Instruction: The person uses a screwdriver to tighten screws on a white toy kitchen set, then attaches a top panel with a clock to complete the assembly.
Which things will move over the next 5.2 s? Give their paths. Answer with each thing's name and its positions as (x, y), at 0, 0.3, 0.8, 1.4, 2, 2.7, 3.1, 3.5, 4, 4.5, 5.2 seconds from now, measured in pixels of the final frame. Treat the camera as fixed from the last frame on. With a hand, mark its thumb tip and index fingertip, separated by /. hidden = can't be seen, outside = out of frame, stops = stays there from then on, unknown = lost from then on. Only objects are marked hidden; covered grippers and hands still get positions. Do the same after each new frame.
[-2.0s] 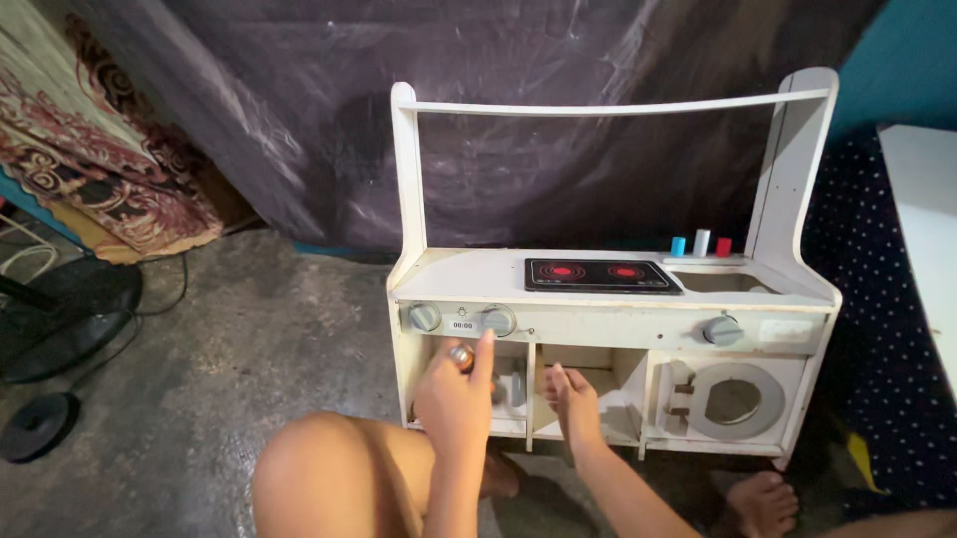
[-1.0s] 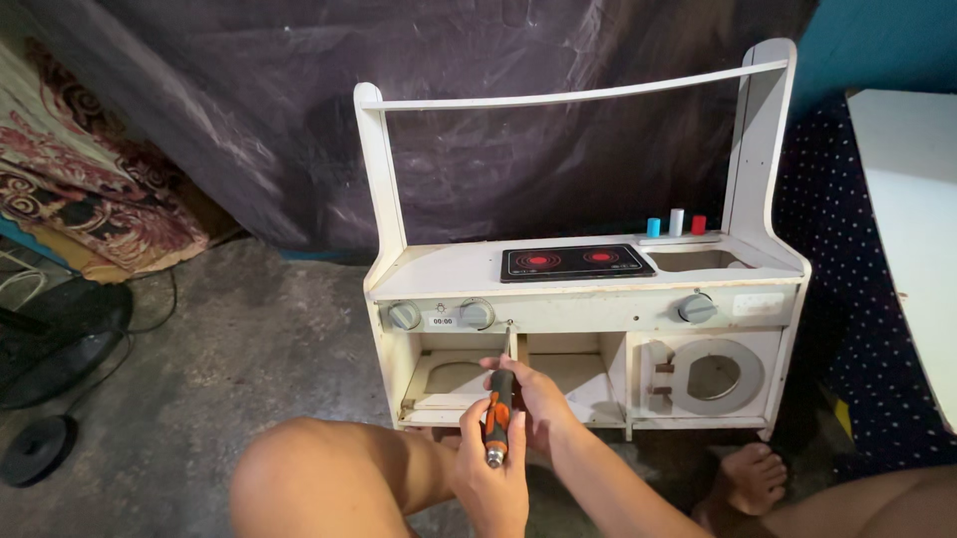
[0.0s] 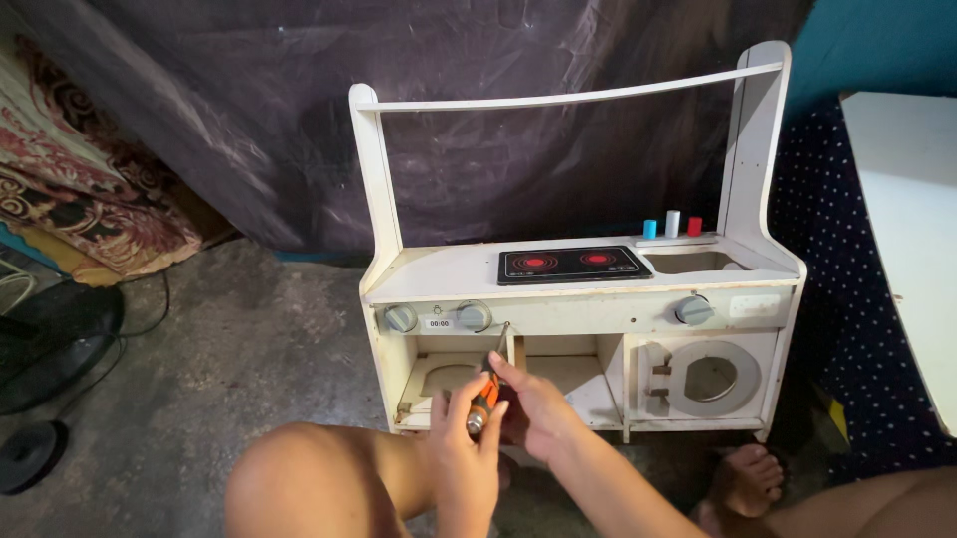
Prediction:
left hand: (500, 407)/(480, 382) (492, 407)/(467, 404) (497, 407)/(474, 385) (512, 419)/(498, 404) (506, 414)/(479, 410) (509, 415)/(476, 400) (489, 402)/(469, 396) (478, 399)/(465, 396) (494, 441)/(515, 399) (487, 429)/(498, 393) (484, 444)/(489, 417)
right hand: (496, 358)/(485, 378) (502, 358)/(487, 369) (500, 365)/(492, 375) (496, 371)/(490, 388) (525, 344)/(528, 339) (518, 332)/(515, 335) (514, 346)/(513, 333) (517, 340)/(516, 339) (523, 339)/(521, 335) (524, 333)/(523, 331) (636, 343)/(618, 353)

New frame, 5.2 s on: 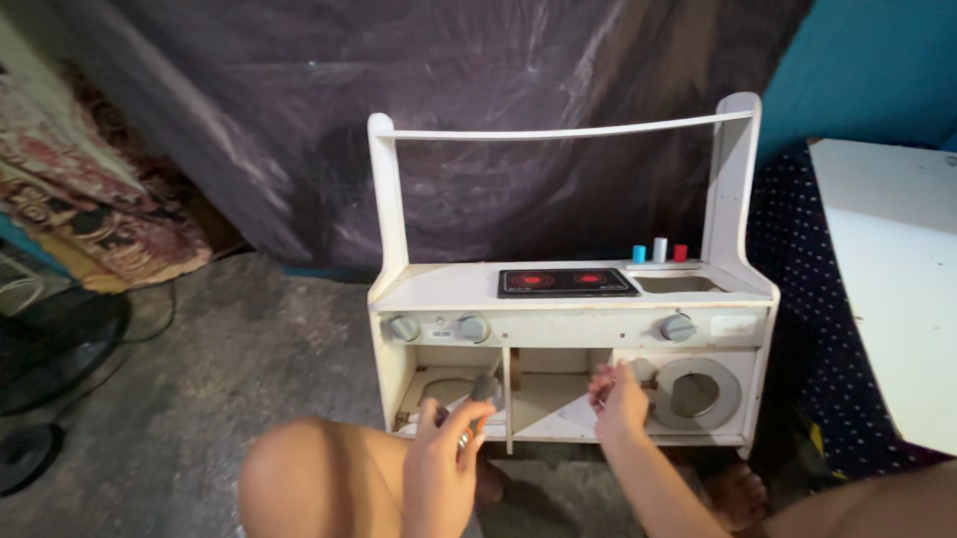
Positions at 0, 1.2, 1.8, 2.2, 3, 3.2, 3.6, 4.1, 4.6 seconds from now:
orange and black screwdriver: (480, 395) (558, 360) (455, 407) (442, 396) stops
left hand: (480, 435)/(485, 409) (351, 363)/(350, 357) (375, 322)/(361, 318) (372, 321)/(358, 321) (364, 321)/(358, 320) stops
right hand: (620, 354)/(603, 364) (542, 372)/(548, 367) (447, 360)/(449, 376) (433, 348)/(430, 352) stops

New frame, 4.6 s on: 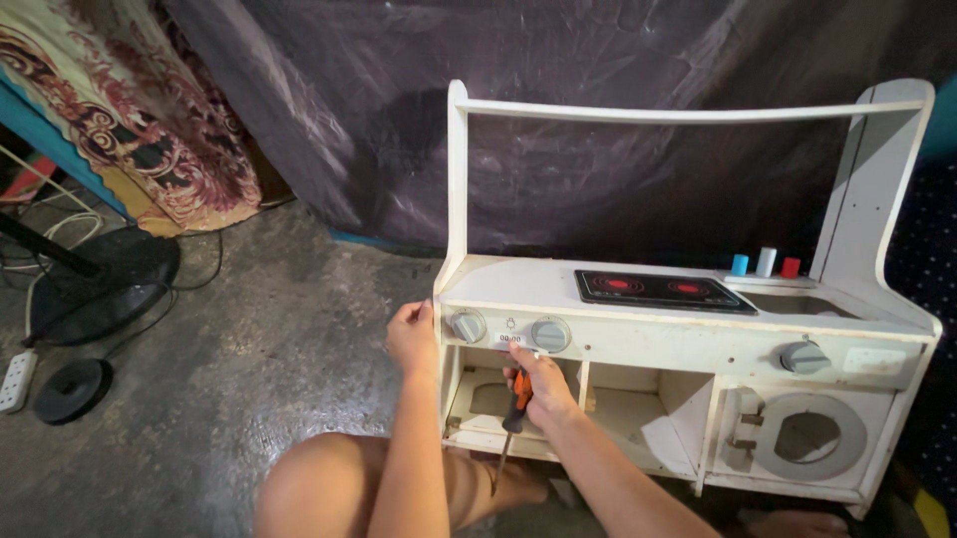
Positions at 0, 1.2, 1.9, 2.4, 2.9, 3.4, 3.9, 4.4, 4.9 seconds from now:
white toy door with arched window: (489, 402) (489, 402) (489, 402) (489, 402) (491, 403) (496, 445) (494, 444) (493, 448) (489, 455)
left hand: (427, 303)/(426, 306) (428, 304)/(429, 310) (395, 349)/(401, 345) (491, 423)/(492, 427) (515, 433)/(504, 419) (511, 499)/(495, 452) (549, 488)/(536, 469) (567, 472)/(540, 475) (562, 480)/(534, 458)

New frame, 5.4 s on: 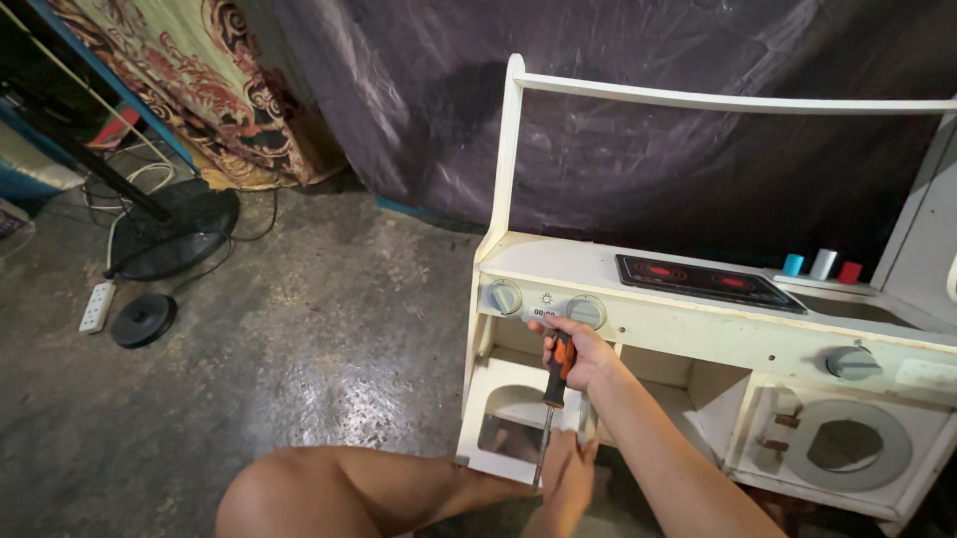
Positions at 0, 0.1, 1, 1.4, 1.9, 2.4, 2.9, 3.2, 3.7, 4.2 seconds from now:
white toy door with arched window: (517, 423) (513, 428) (518, 387) (517, 386) (517, 381) (519, 381) (518, 384) (514, 381) stops
left hand: (591, 443)/(576, 444) (591, 454)/(573, 448) (597, 431)/(584, 416) (601, 425)/(586, 404) (599, 414)/(586, 394) (603, 421)/(591, 402) (608, 415)/(594, 397) (602, 419)/(586, 398) (596, 416)/(580, 403) (597, 413)/(586, 395)

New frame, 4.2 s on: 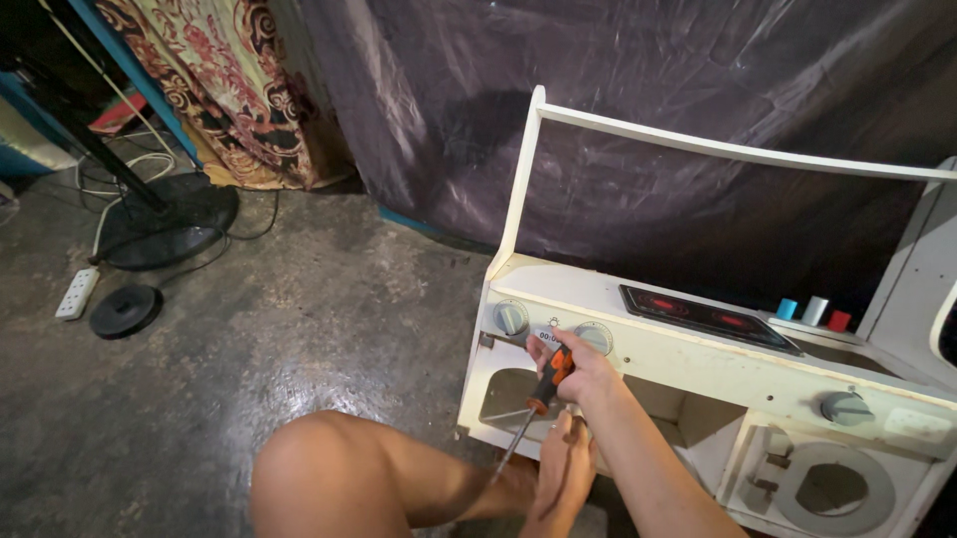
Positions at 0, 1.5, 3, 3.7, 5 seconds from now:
orange and black screwdriver: (549, 381) (581, 409) (615, 402) (612, 399) (612, 411)
white toy door with arched window: (511, 398) (529, 397) (532, 398) (534, 400) (548, 406)
left hand: (593, 439)/(583, 421) (605, 436)/(593, 422) (518, 423)/(502, 438) (526, 426)/(512, 432) (513, 308)/(490, 311)
right hand: (554, 329)/(548, 338) (522, 414)/(518, 400) (589, 392)/(596, 406) (584, 390)/(595, 403) (589, 407)/(594, 409)

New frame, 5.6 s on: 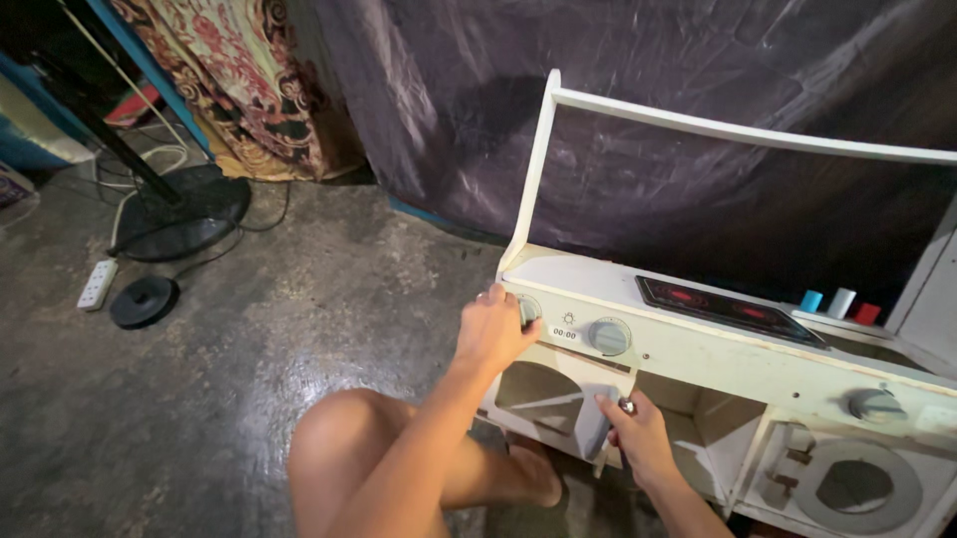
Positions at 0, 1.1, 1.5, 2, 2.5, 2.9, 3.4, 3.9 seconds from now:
orange and black screwdriver: (628, 407) (625, 404) (627, 401) (622, 401) (619, 410) (623, 408) (613, 414) (576, 362)
white toy door with arched window: (543, 398) (542, 396) (542, 396) (540, 395) (543, 396) (543, 394) (504, 375) (504, 375)
right hand: (602, 400)/(608, 407) (599, 395)/(604, 401) (600, 396)/(606, 399) (596, 395)/(605, 404) (597, 392)/(633, 380) (597, 396)/(639, 383) (593, 399)/(610, 400) (550, 366)/(567, 363)

